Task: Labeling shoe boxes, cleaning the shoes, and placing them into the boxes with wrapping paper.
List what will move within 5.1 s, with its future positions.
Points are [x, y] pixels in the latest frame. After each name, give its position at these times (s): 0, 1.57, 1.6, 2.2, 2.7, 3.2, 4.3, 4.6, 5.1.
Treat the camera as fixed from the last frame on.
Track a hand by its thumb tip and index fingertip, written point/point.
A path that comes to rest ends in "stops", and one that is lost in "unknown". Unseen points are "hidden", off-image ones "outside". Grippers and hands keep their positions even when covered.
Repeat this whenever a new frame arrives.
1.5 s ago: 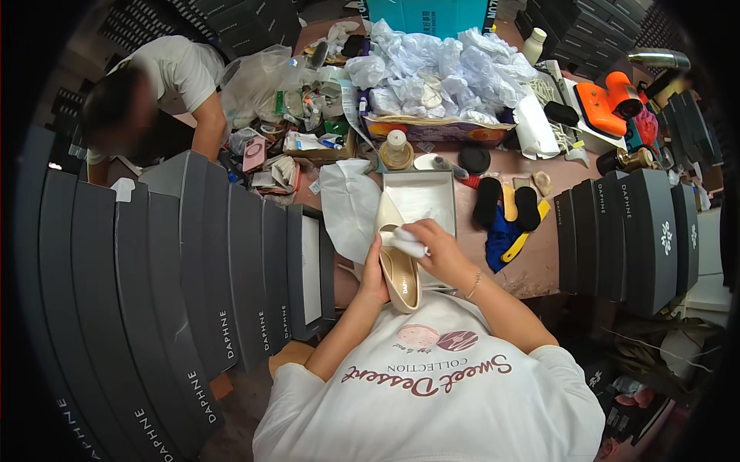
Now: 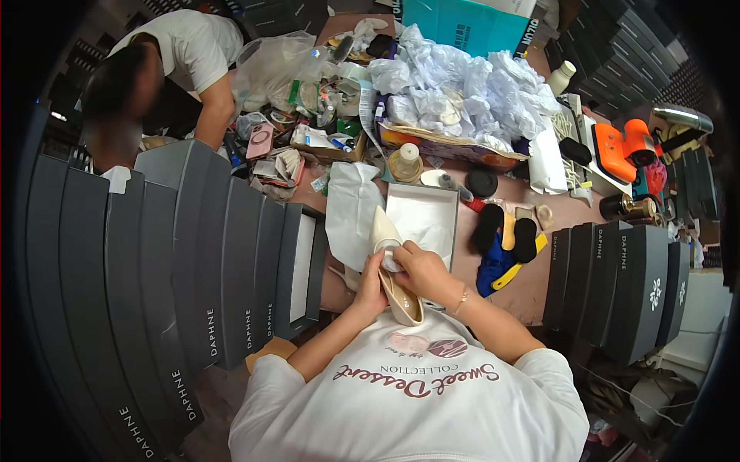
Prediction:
cream pointed high-heel shoe: [393, 268] [413, 236] stops
cream pointed high-heel shoe: [350, 277] [347, 271] [344, 275] [390, 288] [405, 296] [403, 284] [388, 302] [389, 302] [392, 313]
white crumpled paper stuffing: [391, 258] [410, 241] stops
small beige cleaning sponge: [545, 215] [545, 215] [545, 215] [545, 215] [545, 215] [546, 213] [433, 274] [418, 280] hidden
left hand: [380, 251]/[391, 250] [343, 274]/[341, 260] [337, 279]/[342, 268] [361, 253]/[394, 259] [414, 264]/[436, 277] [404, 250]/[426, 257] [394, 259]/[421, 260] [396, 252]/[423, 245] [402, 262]/[424, 257]
right hand: [398, 273]/[398, 258] [366, 246]/[357, 228] [362, 244]/[356, 230] [407, 245]/[393, 248] [507, 236]/[510, 237] [526, 216]/[529, 217] [427, 286]/[431, 262] [411, 293]/[425, 273] [399, 303]/[419, 300]

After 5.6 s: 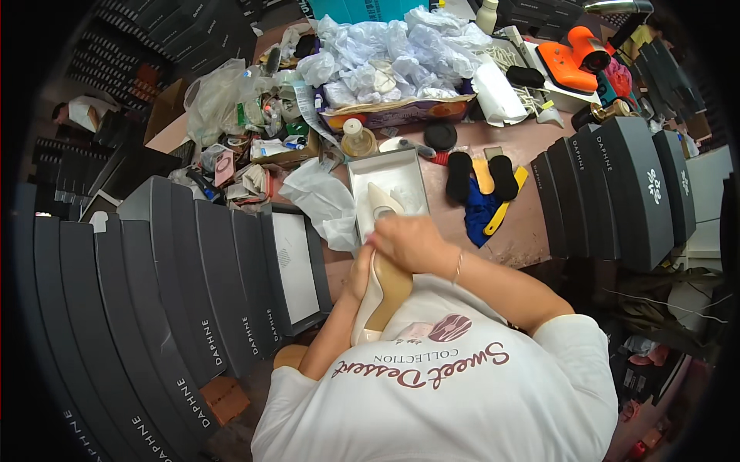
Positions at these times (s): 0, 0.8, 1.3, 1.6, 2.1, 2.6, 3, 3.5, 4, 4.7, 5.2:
cream pointed high-heel shoe: [383, 203] [383, 203] [383, 203] [383, 203] [383, 203] [383, 203] [383, 203] [383, 203] [383, 203] [386, 220] [374, 274]
cream pointed high-heel shoe: [383, 289] [380, 268] [374, 248] [362, 230] [358, 242] [361, 246] [365, 255] [383, 269] [374, 285] [328, 216] [328, 216]
small beige cleaning sponge: hidden [417, 188] [394, 174] [362, 129] [365, 132] [465, 125] [372, 133] [396, 267] [369, 245] [440, 206] [381, 188]
clear plastic bottle with white cap: [356, 136] [356, 136] [356, 136] [355, 137] [359, 139] [407, 119] [358, 137] stops
left hand: [371, 239]/[393, 231] [362, 226]/[392, 216] [352, 207]/[385, 203] [332, 196]/[362, 187] [328, 204]/[365, 200] [329, 210]/[354, 201] [339, 213]/[368, 203] [372, 223]/[394, 215] [357, 228]/[383, 217] [404, 249]/[387, 242] [373, 228]/[404, 235]
right hand: [369, 255]/[386, 248] [416, 181]/[412, 190] [390, 181]/[386, 173] [371, 135]/[352, 119] [370, 135]/[355, 121] [447, 117]/[452, 109] [367, 143]/[357, 122] [390, 261]/[395, 257] [371, 259]/[370, 252] [434, 195]/[433, 205] [366, 194]/[371, 192]

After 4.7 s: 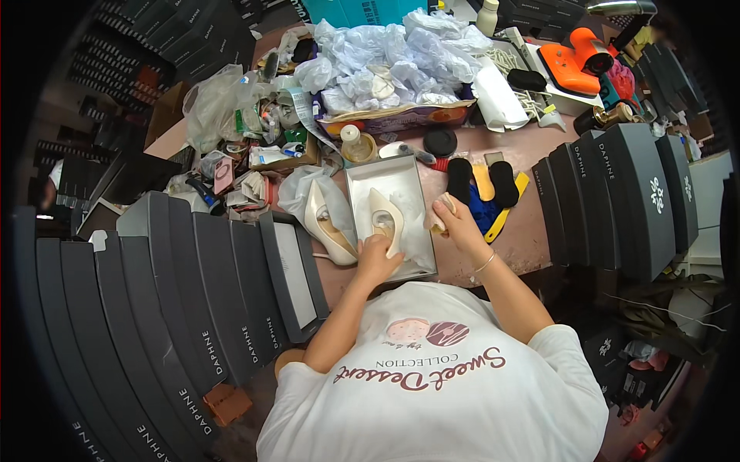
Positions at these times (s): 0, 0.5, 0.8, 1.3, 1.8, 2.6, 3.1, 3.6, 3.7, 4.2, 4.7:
cream pointed high-heel shoe: [386, 226] [373, 284] [377, 292] [373, 300] [382, 287] [394, 227] [394, 229] [439, 229] [451, 230] [433, 228] [433, 228]
cream pointed high-heel shoe: [327, 224] [327, 224] [327, 224] [327, 224] [327, 224] [328, 225] [355, 240] [364, 247] [363, 245] [358, 240] [422, 210]
white crumpled paper stuffing: [384, 221] hidden hidden hidden hidden [390, 211] [393, 209] [437, 210] [448, 213] [440, 218] [440, 218]
small beige cleaning sponge: [441, 214] [381, 195] [390, 264] [375, 262] [398, 246] [489, 136] stops
left hand: [403, 256]/[387, 248] [372, 237]/[404, 244] [375, 243]/[400, 234] [369, 249]/[399, 251] [374, 246]/[404, 243] [334, 231]/[306, 226] [347, 256]/[339, 234] [358, 264]/[348, 241] [358, 263]/[353, 237] [350, 242]/[373, 231] [414, 254]/[403, 221]
right hand: [434, 203]/[433, 213] [365, 204]/[370, 202] [387, 269]/[389, 261] [380, 274]/[383, 267] [403, 248]/[410, 241] [412, 239]/[402, 228] [416, 250]/[417, 218] [456, 239]/[453, 223] [466, 239]/[464, 225] [404, 275]/[396, 247] [413, 280]/[424, 229]

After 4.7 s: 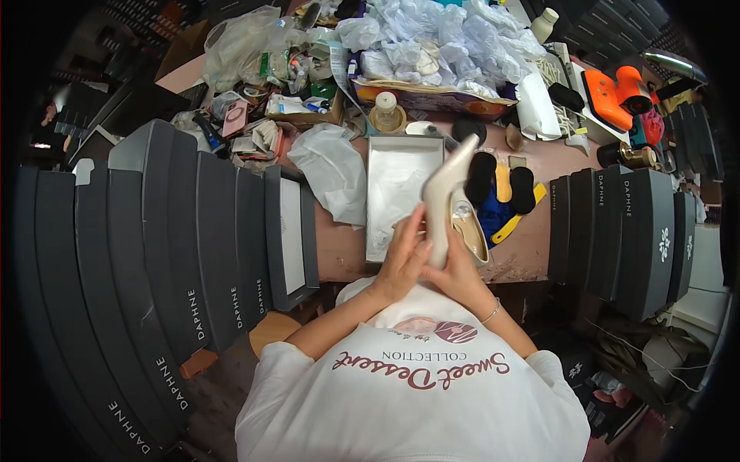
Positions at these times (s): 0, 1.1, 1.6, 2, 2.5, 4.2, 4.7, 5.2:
cream pointed high-heel shoe: [443, 199] [466, 194] [472, 187] [495, 262] [486, 269] [484, 288] [521, 297] [498, 252]
white translucent shoe bag: [400, 200] [433, 198] [427, 212] [426, 209] [449, 202] [477, 281] [514, 292] [494, 248]
translucent wrapping paper sheet: hidden [386, 173] [386, 173] [386, 173] [386, 173] [386, 173] [386, 173] [398, 199]
left hand: [428, 242]/[421, 206] [426, 246]/[429, 221] [401, 217]/[426, 199] [430, 184]/[431, 162] [438, 216]/[458, 196] [426, 309]/[434, 300] [400, 202]/[398, 182] [400, 203]/[386, 178]
right hand: [419, 268]/[439, 218] [487, 225]/[459, 203] [486, 202]/[466, 194] [524, 327]/[498, 282] [514, 297]/[485, 270] [477, 291]/[466, 271] [513, 311]/[505, 285] [487, 275]/[482, 248]

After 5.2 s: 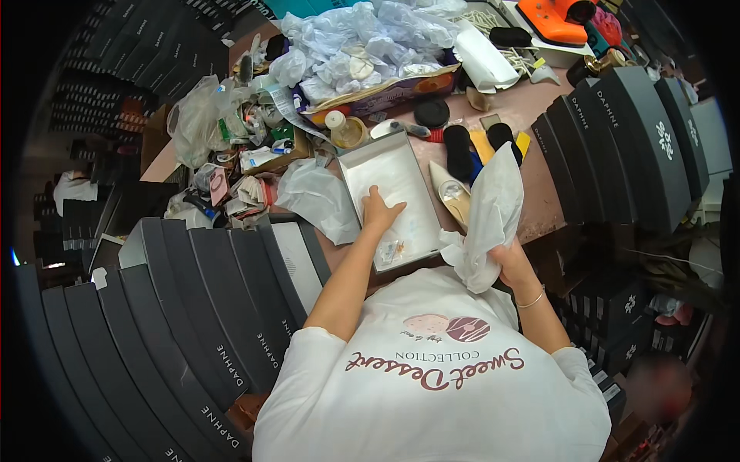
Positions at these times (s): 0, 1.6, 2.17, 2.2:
cream pointed high-heel shoe: [491, 219] [492, 179] [379, 203] [380, 209]
white translucent shoe bag: [490, 216] [490, 176] [377, 200] [378, 206]
translucent wrapping paper sheet: [392, 202] [409, 189] stops
left hand: [396, 205]/[374, 187] [374, 198]/[375, 202] [309, 215]/[312, 208] [306, 214]/[309, 209]
right hand: [488, 246]/[478, 221] [493, 183]/[484, 170] [388, 215]/[383, 200] [380, 225]/[379, 211]

